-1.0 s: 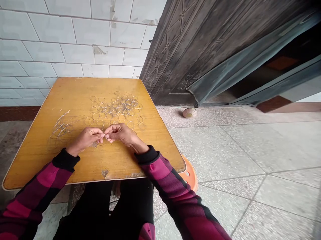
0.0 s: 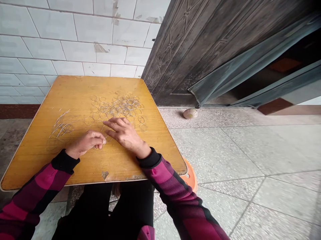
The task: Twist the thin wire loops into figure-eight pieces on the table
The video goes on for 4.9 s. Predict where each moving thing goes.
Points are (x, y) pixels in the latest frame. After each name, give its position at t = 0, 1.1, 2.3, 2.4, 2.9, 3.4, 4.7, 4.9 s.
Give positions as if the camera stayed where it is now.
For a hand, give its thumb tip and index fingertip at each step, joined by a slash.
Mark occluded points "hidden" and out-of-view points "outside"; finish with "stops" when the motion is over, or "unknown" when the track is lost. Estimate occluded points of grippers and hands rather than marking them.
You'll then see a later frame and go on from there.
thin silver wire loop: (105, 136) (109, 129) (108, 129) (108, 129) (108, 132) (105, 135) (104, 130) (105, 130)
left hand: (104, 142)/(102, 146) (105, 131)/(105, 133) (108, 131)/(107, 131) (108, 131)/(108, 130) (105, 129)/(104, 133) (108, 134)/(105, 138) stops
right hand: (108, 134)/(105, 133) (111, 122)/(113, 127) (110, 122)/(113, 122) (110, 123)/(112, 122) (108, 125)/(109, 123) (105, 132)/(104, 133) (105, 124)/(105, 125) (106, 124)/(108, 128)

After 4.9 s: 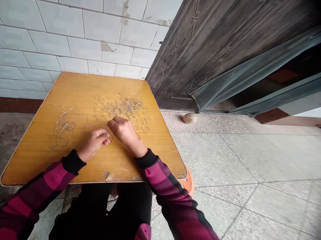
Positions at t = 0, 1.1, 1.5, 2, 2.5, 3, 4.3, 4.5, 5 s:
left hand: (111, 134)/(109, 139) (111, 133)/(109, 138) (111, 132)/(110, 135) (110, 132)/(110, 133) (105, 127)/(104, 129) (107, 128)/(106, 131) stops

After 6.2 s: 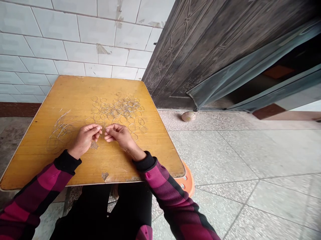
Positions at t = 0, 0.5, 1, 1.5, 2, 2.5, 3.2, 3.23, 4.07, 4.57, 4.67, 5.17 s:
thin silver wire loop: (104, 129) (104, 127) (104, 130) (102, 132) (101, 133) (105, 131) (143, 138) stops
left hand: (101, 127)/(102, 129) (103, 129)/(102, 131) (102, 128)/(102, 130) (100, 129)/(99, 132) (100, 130)/(97, 131) (101, 127)/(100, 129) (103, 130)/(102, 130) (103, 130)/(102, 130) (48, 139)/(48, 139) (73, 137)/(74, 137) (79, 133)/(80, 133) (79, 122)/(80, 124)
right hand: (106, 129)/(106, 131) (105, 130)/(106, 132) (105, 130)/(106, 131) (105, 131)/(105, 133) (103, 133)/(104, 134) (107, 129)/(109, 130) (148, 138)/(147, 141) (148, 138)/(147, 140) (149, 146)/(146, 145) (143, 152)/(140, 150) (142, 153)/(139, 151) (140, 151)/(138, 151)

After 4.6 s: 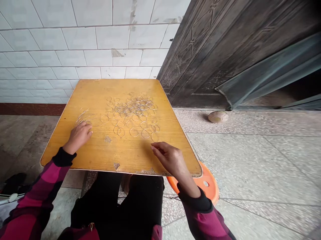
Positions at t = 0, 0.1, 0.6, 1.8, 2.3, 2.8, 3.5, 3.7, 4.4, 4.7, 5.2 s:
thin silver wire piece: hidden hidden (98, 111) (123, 120) (124, 122) (121, 126) (120, 129) (120, 130) (124, 127) (128, 133) (125, 136)
left hand: (91, 131)/(92, 131) (96, 128)/(96, 128) (96, 118)/(97, 120) (118, 127)/(117, 123) (119, 128)/(119, 128) (120, 129)/(119, 130) (120, 130)/(118, 134) (120, 131)/(117, 137) (122, 132)/(124, 131) (122, 131)/(121, 131) (119, 128)/(118, 128)
right hand: (153, 147)/(150, 146) (152, 148)/(149, 147) (150, 147)/(148, 147) (130, 123)/(130, 125) (128, 124)/(126, 131) (126, 127)/(122, 130) (123, 130)/(122, 133) (123, 130)/(121, 129) (127, 128)/(124, 127) (123, 132)/(120, 128) (123, 134)/(117, 130)

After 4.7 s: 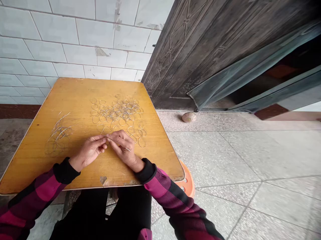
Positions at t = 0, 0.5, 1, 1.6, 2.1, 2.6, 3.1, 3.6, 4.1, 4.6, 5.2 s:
thin silver wire piece: (114, 141) (111, 146) (105, 148) (106, 139) (106, 141) (105, 141) (105, 140) (105, 141) stops
left hand: (107, 140)/(107, 139) (104, 137)/(103, 136) (100, 136)/(98, 135) (103, 136)/(102, 140) (103, 139)/(104, 141) (103, 141)/(104, 146) (102, 142)/(104, 148) (101, 141)/(102, 146) (103, 142)/(104, 146) (103, 143)/(103, 148) (102, 144)/(102, 150)
right hand: (109, 141)/(105, 136) (108, 143)/(102, 139) (106, 149)/(100, 148) (113, 140)/(109, 139) (113, 141)/(108, 130) (110, 143)/(106, 136) (109, 145)/(107, 140) (110, 145)/(106, 144) (109, 144)/(105, 146) (110, 145)/(107, 148) (109, 147)/(105, 149)

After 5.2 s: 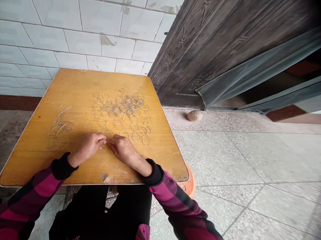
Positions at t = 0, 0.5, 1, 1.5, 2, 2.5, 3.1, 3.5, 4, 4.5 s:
thin silver wire piece: (108, 139) (106, 138) (109, 149) (108, 138) (109, 137) (110, 141) (111, 141) (112, 140) (111, 138) (108, 137)
left hand: (104, 140)/(104, 146) (101, 136)/(103, 142) (110, 146)/(108, 149) (104, 132)/(107, 132) (110, 137)/(109, 137) (110, 139)/(106, 145) (111, 141)/(109, 146) (111, 141)/(112, 143) (110, 139)/(110, 142) (107, 135)/(106, 137)
right hand: (111, 143)/(107, 146) (106, 141)/(107, 142) (110, 139)/(104, 135) (109, 135)/(107, 138) (112, 136)/(109, 140) (113, 132)/(110, 128) (112, 132)/(113, 134) (113, 133)/(112, 133) (114, 132)/(113, 132) (110, 136)/(110, 137)

